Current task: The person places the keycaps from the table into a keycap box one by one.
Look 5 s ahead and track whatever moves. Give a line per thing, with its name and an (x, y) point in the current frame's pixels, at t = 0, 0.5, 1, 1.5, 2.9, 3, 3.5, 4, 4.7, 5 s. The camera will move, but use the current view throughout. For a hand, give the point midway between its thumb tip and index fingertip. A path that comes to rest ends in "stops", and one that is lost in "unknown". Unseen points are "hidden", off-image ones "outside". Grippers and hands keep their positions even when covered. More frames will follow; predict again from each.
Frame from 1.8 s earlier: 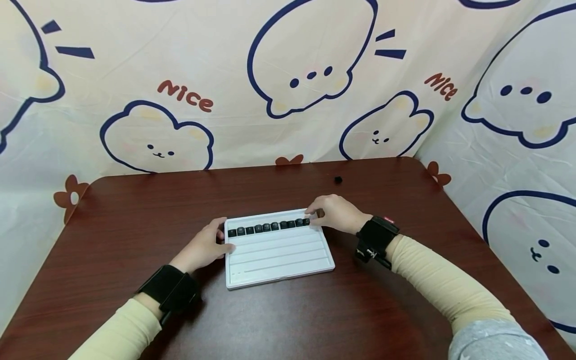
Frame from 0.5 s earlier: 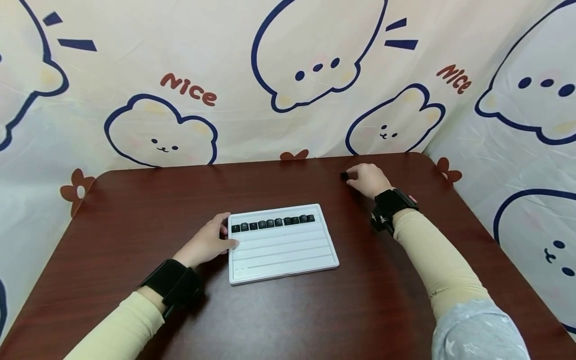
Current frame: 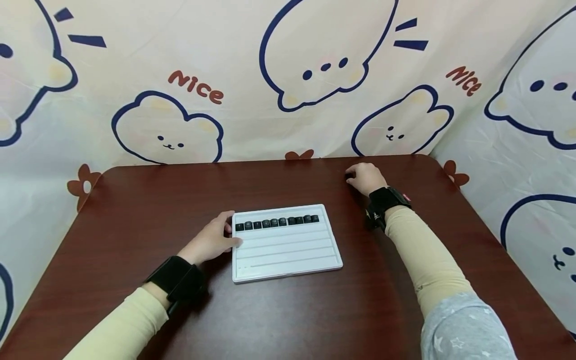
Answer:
small black keycap: (349, 177) (354, 178) (359, 184) (359, 191) (338, 207) (338, 207) (333, 209) (329, 211) stops
right hand: (357, 176) (363, 178) (368, 184) (367, 192) (347, 207) (346, 208) (342, 210) (336, 213) stops

